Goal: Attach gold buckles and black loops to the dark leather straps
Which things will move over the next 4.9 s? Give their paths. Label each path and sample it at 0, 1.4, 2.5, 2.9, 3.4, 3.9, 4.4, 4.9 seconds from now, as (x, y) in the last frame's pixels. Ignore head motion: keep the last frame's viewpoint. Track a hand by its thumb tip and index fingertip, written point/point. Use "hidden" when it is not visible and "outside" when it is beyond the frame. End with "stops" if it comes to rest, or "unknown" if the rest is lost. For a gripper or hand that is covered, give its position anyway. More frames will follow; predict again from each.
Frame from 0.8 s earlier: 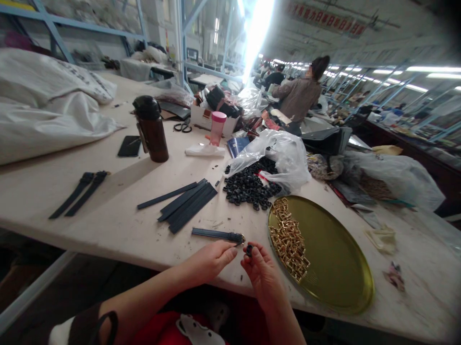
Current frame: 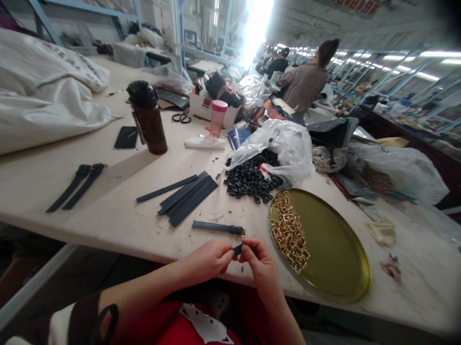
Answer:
dark leather strap: (236, 251) hidden hidden (240, 242) (242, 246) (241, 250) (239, 251) (230, 231)
gold buckle: hidden (279, 207) (260, 225) (250, 235) (239, 245) (236, 254) (235, 253) (244, 229)
right hand: (244, 247)/(242, 243) (275, 219)/(271, 218) unknown

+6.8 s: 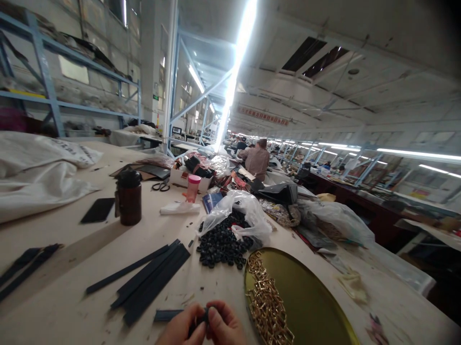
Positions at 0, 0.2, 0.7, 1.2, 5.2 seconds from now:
dark leather strap: (200, 320) (197, 325) outside (194, 341) hidden
bunch of buckled dark straps: (25, 267) (25, 267) (25, 267) (25, 267) (8, 279)
gold buckle: hidden hidden outside (215, 330) hidden
small black loop: (206, 314) (204, 323) outside (205, 338) hidden
left hand: (208, 323)/(206, 329) (201, 328)/(205, 320) (200, 342)/(196, 335) outside/(204, 342) outside
right hand: (213, 307)/(208, 307) (211, 319)/(207, 319) (206, 339)/outside (211, 325)/(215, 320) unknown

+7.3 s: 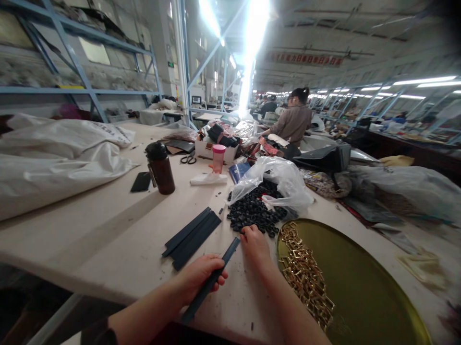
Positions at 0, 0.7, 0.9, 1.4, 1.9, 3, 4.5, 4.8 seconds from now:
dark leather strap: (214, 278) (225, 271) (228, 276) (232, 293) (236, 274) (223, 289) (229, 280) (229, 281)
gold buckle: hidden hidden hidden hidden hidden (256, 265) (241, 284) (241, 284)
small black loop: (242, 231) (249, 256) (245, 264) (237, 291) hidden hidden hidden hidden
left hand: (226, 264)/(223, 265) (225, 276)/(229, 279) (228, 280)/(229, 290) (234, 294)/(229, 307) unknown
right hand: (245, 234)/(242, 234) (251, 254)/(250, 255) (249, 263)/(249, 260) (236, 291)/(239, 287) (242, 279)/(246, 260) (257, 271)/(259, 275) (244, 288)/(244, 278) (245, 290)/(243, 284)

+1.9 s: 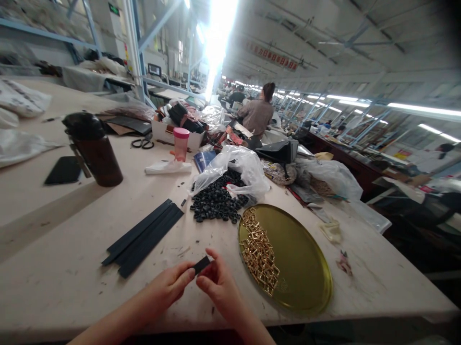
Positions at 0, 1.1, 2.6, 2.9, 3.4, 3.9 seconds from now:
dark leather strap: (197, 268) (181, 290) (188, 278) (189, 278) (197, 289) (203, 288)
gold buckle: hidden (217, 257) (200, 280) (201, 280) (205, 283) (199, 296)
right hand: (203, 274)/(208, 253) (218, 262)/(219, 266) (203, 284)/(204, 273) (204, 285)/(203, 279) (209, 281)/(210, 274) (207, 288)/(202, 295)

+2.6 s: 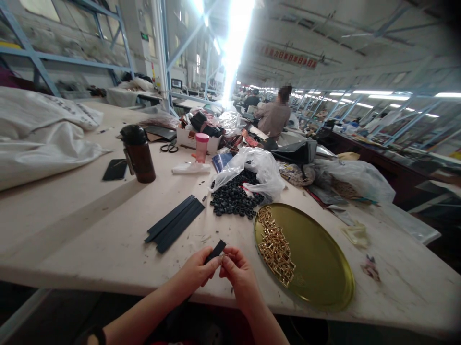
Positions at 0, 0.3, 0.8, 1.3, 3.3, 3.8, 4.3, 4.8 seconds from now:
dark leather strap: (212, 256) (212, 256) (219, 265) (223, 265) hidden hidden (216, 257) (210, 262)
gold buckle: (223, 256) (223, 256) (227, 259) (222, 267) hidden hidden hidden hidden
small black loop: hidden hidden hidden hidden (239, 217) (230, 232) (218, 254) (221, 265)
left hand: (223, 258)/(221, 264) (224, 257)/(221, 265) (223, 267)/(220, 275) (224, 269)/(220, 280) unknown
right hand: (225, 258)/(225, 251) (226, 259)/(224, 256) (230, 257)/(230, 253) (228, 261)/(224, 269) (238, 221)/(239, 225) unknown

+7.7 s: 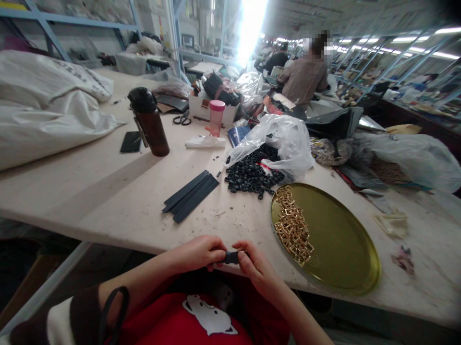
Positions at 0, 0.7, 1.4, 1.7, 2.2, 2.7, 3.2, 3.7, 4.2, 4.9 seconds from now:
dark leather strap: (229, 258) (229, 254) (221, 217) stops
dark leather strap: hidden hidden (191, 183) (191, 177) (210, 243) (229, 231) (237, 238) (239, 228) (231, 231) (223, 242)
gold buckle: hidden hidden hidden hidden hidden hidden hidden (282, 210) (282, 211) (246, 230)
small black loop: hidden hidden hidden (263, 194) (249, 207) (247, 223) (244, 234) hidden hidden hidden
left hand: (225, 256)/(227, 260) (227, 260)/(225, 270) (194, 185)/(191, 184) (196, 179)/(196, 181) (225, 228)/(227, 225) (232, 230)/(225, 237) (241, 238)/(239, 233) (241, 229)/(235, 233) (242, 231)/(238, 235) (247, 236)/(244, 239)
right hand: (239, 255)/(233, 251) (234, 254)/(228, 249) (249, 209)/(247, 208) (265, 195)/(263, 193) (248, 210)/(245, 203) (252, 222)/(248, 218) (241, 235)/(247, 220) (284, 211)/(284, 212) (283, 211)/(282, 216) (243, 239)/(245, 223)

